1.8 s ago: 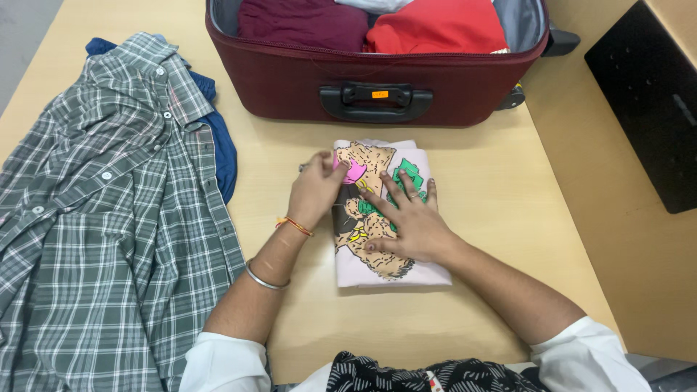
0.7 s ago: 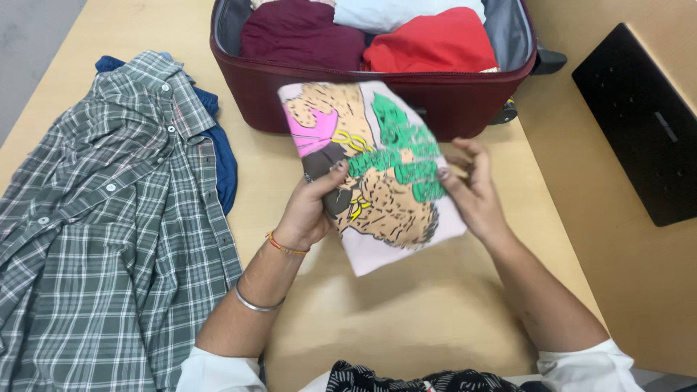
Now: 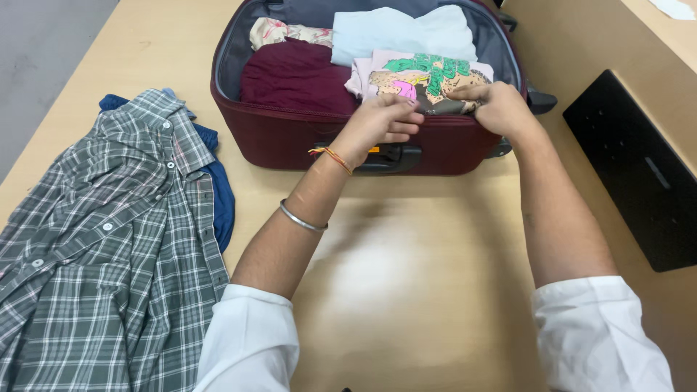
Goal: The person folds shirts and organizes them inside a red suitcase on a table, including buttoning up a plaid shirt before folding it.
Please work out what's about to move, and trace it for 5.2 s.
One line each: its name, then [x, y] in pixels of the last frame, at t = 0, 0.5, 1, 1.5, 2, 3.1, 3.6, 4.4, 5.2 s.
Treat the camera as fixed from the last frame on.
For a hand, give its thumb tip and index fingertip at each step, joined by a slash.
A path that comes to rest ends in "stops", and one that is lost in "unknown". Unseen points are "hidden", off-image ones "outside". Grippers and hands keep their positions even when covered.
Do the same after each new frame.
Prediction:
folded pink cartoon-print T-shirt: [423, 85] [409, 91] [411, 84] [418, 88] stops
green plaid button-up shirt: [118, 253] [118, 253] [118, 253] [88, 277] [75, 299] [306, 302] [349, 294] [345, 297] [388, 293]
left hand: [408, 102]/[413, 104] [387, 109]/[383, 111] [395, 125]/[392, 108] [216, 177]/[200, 156] [230, 170]/[227, 167] [333, 334]/[324, 244] [367, 283]/[372, 237] [386, 201]/[370, 229] [393, 219]/[390, 227]
right hand: [480, 112]/[448, 91] [437, 124]/[432, 91] [431, 114]/[449, 91] [463, 138]/[485, 117] [365, 225]/[373, 201] [480, 192]/[488, 197] [434, 210]/[451, 177] [454, 248]/[439, 208] [511, 170]/[509, 158]

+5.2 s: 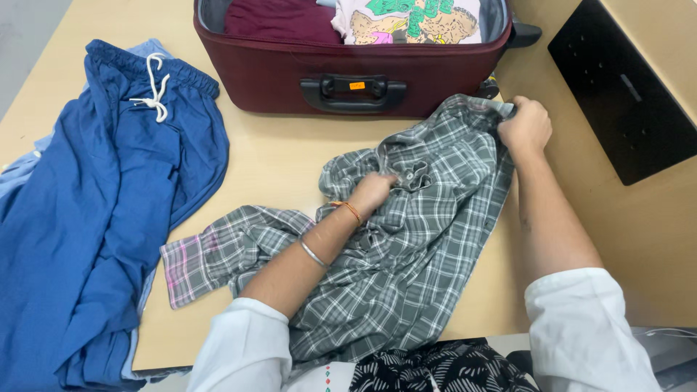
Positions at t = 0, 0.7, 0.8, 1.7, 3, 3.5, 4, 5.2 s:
left hand: [391, 176]/[389, 185] [371, 162]/[361, 138] [371, 162]/[361, 141] [378, 165]/[373, 156] [381, 163]/[377, 158] [378, 164]/[373, 158] [374, 163]/[373, 153] [367, 163]/[382, 151]
right hand: [510, 120]/[508, 107] [383, 169]/[402, 150] [389, 157]/[406, 145] [399, 153]/[397, 143] [393, 158]/[404, 134] [392, 160]/[401, 134] [384, 169]/[394, 138] [387, 161]/[391, 156]

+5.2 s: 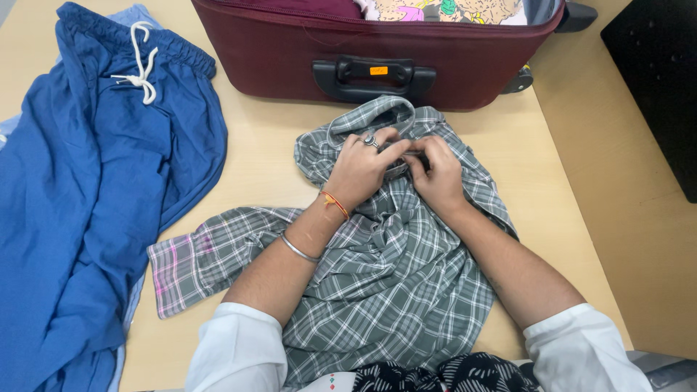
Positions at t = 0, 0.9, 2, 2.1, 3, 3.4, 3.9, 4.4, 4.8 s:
left hand: [386, 157]/[403, 144] [396, 160]/[403, 149] [396, 160]/[400, 150] [396, 159]/[399, 149] [362, 134]/[330, 128] [361, 132]/[362, 132] [357, 130]/[373, 129] [376, 152]/[374, 119] [352, 142]/[361, 117]
right hand: [407, 155]/[413, 149] [417, 159]/[411, 152] [412, 157]/[410, 150] [414, 152]/[412, 145] [440, 135]/[443, 130] [462, 129]/[451, 114] [505, 91]/[484, 100] [486, 125]/[485, 111] [467, 124]/[465, 107]

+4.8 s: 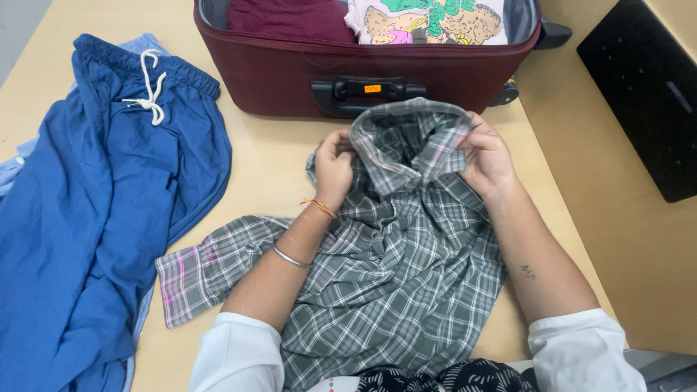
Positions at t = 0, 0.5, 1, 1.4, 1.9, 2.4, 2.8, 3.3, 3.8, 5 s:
green plaid button-up shirt: [396, 255] [395, 250] [402, 221] [385, 215] [404, 160] [390, 248] [363, 151] [373, 157] [377, 162] [373, 158]
left hand: [350, 154]/[358, 130] [331, 152]/[327, 137] [284, 104]/[292, 101] [257, 82]/[252, 57] [174, 32]/outside [116, 194]/[146, 204] [246, 26]/outside [334, 151]/[343, 142] [371, 139]/[365, 125] [370, 77]/[372, 62]
right hand: [460, 136]/[457, 120] [467, 178]/[456, 165] [545, 128]/[519, 107] [532, 140]/[513, 120] [658, 105]/[658, 88] outside [574, 6]/outside [424, 137]/[419, 116] [389, 127]/[409, 102] [383, 69]/[385, 57]

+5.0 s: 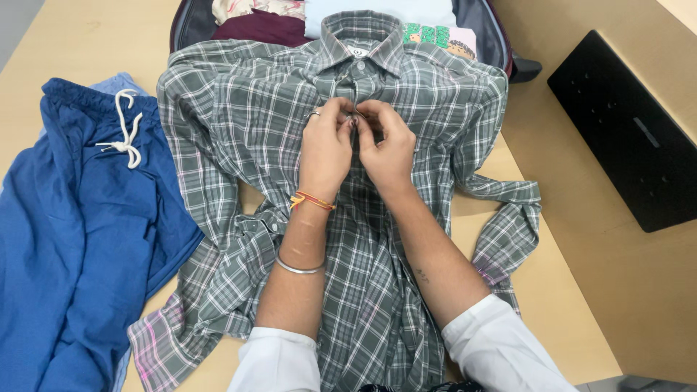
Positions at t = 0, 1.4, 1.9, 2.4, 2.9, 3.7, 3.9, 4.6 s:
left hand: [348, 123]/[348, 109] [346, 118]/[341, 103] [347, 124]/[345, 108] [355, 121]/[345, 115] [348, 113]/[344, 106] [350, 119]/[348, 116] [349, 121]/[348, 120] [369, 127]/[357, 116]
right hand: [360, 116]/[361, 106] [360, 123]/[365, 94] [359, 128]/[366, 99] [357, 131]/[362, 99] [357, 122]/[362, 112] [366, 121]/[368, 111] [365, 122]/[365, 113] [373, 115]/[371, 115]

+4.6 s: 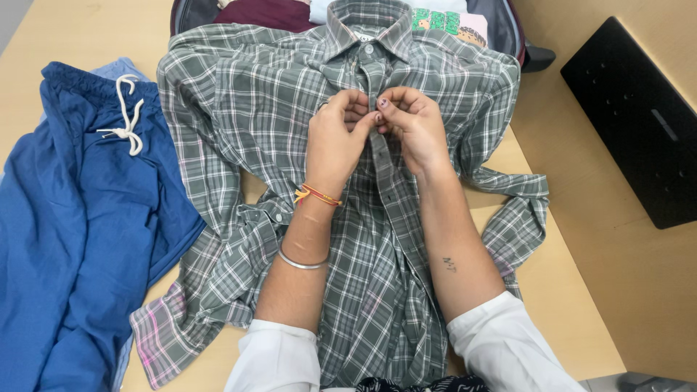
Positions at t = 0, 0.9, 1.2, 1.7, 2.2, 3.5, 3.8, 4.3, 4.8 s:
green plaid button-up shirt: [364, 198] [364, 196] [362, 199] [361, 188] [357, 183] [354, 190] stops
left hand: [378, 112]/[366, 101] [358, 102]/[361, 96] [343, 135]/[341, 126] [350, 142]/[348, 128] [348, 147]/[347, 130] [342, 160]/[343, 151] stops
right hand: [383, 100]/[381, 100] [376, 102]/[372, 99] [350, 138]/[370, 127] [360, 154]/[371, 141] [369, 153]/[375, 142] [351, 161]/[354, 154] [351, 160]/[352, 154] [352, 162]/[349, 153] [359, 157]/[355, 150]

